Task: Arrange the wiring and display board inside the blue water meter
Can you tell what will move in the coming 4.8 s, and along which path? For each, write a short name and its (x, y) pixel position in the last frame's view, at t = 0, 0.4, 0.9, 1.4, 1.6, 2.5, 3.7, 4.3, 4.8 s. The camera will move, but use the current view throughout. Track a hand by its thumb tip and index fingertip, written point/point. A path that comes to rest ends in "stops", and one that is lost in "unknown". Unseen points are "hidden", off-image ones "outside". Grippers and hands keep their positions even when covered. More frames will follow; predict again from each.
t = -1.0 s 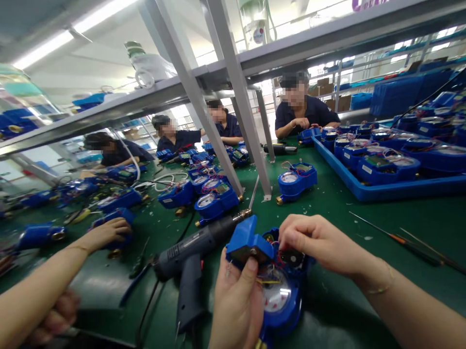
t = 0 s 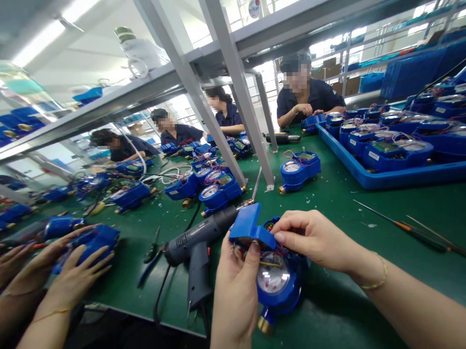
blue display board housing: (250, 228) (246, 248) (242, 252) (238, 253) (240, 253) (242, 244) (246, 241) stops
open blue water meter with wires: (280, 271) (281, 281) (281, 276) (280, 273) (281, 274) (275, 278) stops
left hand: (255, 241)/(236, 217) (262, 280)/(229, 228) (248, 278)/(224, 232) (244, 274)/(224, 232) (245, 278)/(224, 234) (252, 259)/(221, 232) (258, 256)/(228, 228) (259, 257)/(230, 228) (261, 259)/(231, 228)
right hand: (275, 240)/(270, 243) (271, 266)/(269, 273) (287, 262)/(274, 250) (299, 288)/(302, 298) (276, 257)/(268, 265) (273, 252)/(269, 259) (272, 265)/(275, 254) (272, 262)/(276, 257) (275, 261)/(277, 257)

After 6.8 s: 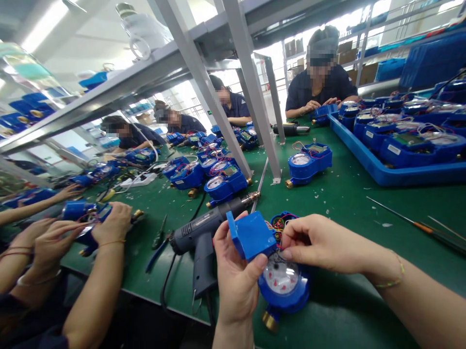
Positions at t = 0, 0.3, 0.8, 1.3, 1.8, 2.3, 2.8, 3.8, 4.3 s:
blue display board housing: (251, 236) (252, 237) (253, 234) (257, 243) (259, 247) (261, 247) (263, 248) (265, 248) (262, 245)
open blue water meter with wires: (284, 270) (284, 270) (287, 269) (295, 270) (300, 270) (300, 270) (301, 271) (298, 283) (297, 276)
left hand: (264, 253)/(232, 223) (267, 255)/(231, 224) (271, 252)/(231, 228) (278, 260)/(236, 242) (282, 261)/(241, 246) (284, 264)/(242, 247) (284, 262)/(243, 246) (287, 270)/(244, 250) (284, 264)/(242, 245)
right hand: (285, 258)/(290, 259) (285, 249)/(289, 260) (288, 242)/(282, 248) (294, 241)/(293, 254) (296, 241)/(294, 249) (295, 243)/(297, 250) (296, 240)/(300, 250) (289, 248)/(298, 256) (291, 245)/(297, 253)

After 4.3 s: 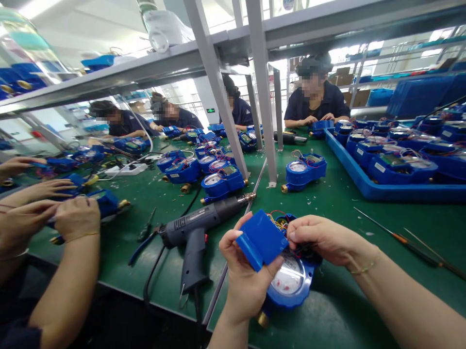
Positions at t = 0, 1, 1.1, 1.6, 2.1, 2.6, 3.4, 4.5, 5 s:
blue display board housing: (261, 239) (258, 239) (259, 239) (258, 239) (259, 239) (248, 236) (238, 229) (244, 221) (245, 232)
open blue water meter with wires: (291, 269) (290, 265) (291, 265) (291, 266) (294, 265) (282, 262) (282, 259) (286, 267) (278, 275)
left hand: (279, 259)/(243, 237) (277, 257)/(240, 235) (277, 258)/(240, 234) (278, 257)/(240, 234) (279, 256)/(241, 234) (269, 254)/(233, 228) (241, 242)/(231, 218) (244, 230)/(244, 213) (244, 246)/(243, 229)
right hand: (288, 240)/(293, 249) (286, 238)/(292, 247) (287, 237)/(292, 247) (291, 240)/(294, 247) (288, 238)/(295, 247) (282, 244)/(284, 245) (295, 225)/(283, 214) (290, 236)/(293, 234) (288, 231)/(286, 239)

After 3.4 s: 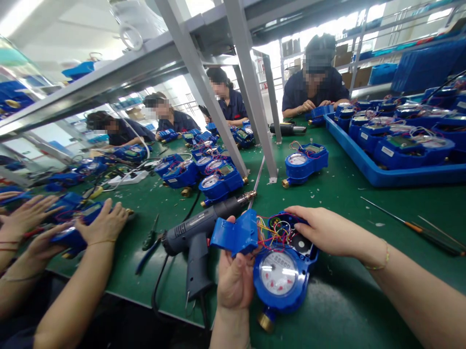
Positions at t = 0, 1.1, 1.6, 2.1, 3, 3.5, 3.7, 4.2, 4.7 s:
blue display board housing: (236, 235) (242, 226) (244, 237) (242, 246) (242, 249) (245, 249) (245, 249) (246, 250) (252, 254)
open blue water meter with wires: (285, 264) (289, 274) (281, 284) (277, 291) (273, 283) (275, 280) (278, 278) (278, 278) (285, 286)
left hand: (239, 250)/(228, 223) (241, 236)/(241, 216) (243, 254)/(242, 232) (239, 255)/(245, 217) (250, 278)/(242, 238) (252, 279)/(244, 234) (255, 278)/(244, 235) (259, 280)/(240, 239) (270, 279)/(245, 246)
right hand: (297, 224)/(284, 213) (292, 237)/(296, 234) (289, 233)/(288, 241) (301, 235)/(297, 223) (284, 282)/(287, 293) (281, 268)/(275, 261) (277, 269)/(274, 271) (277, 262)/(274, 269) outside

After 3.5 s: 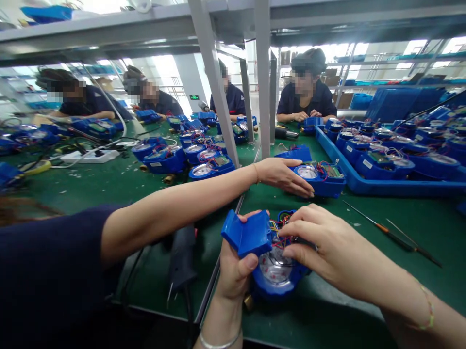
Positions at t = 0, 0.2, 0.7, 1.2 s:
open blue water meter with wires: (280, 261) (281, 260) (281, 261) (287, 267)
left hand: (256, 261)/(245, 221) (259, 260)/(246, 222) (264, 261)/(242, 225) (274, 261)/(246, 233)
right hand: (286, 250)/(280, 244) (281, 252)/(277, 254) (281, 246)/(278, 252) outside

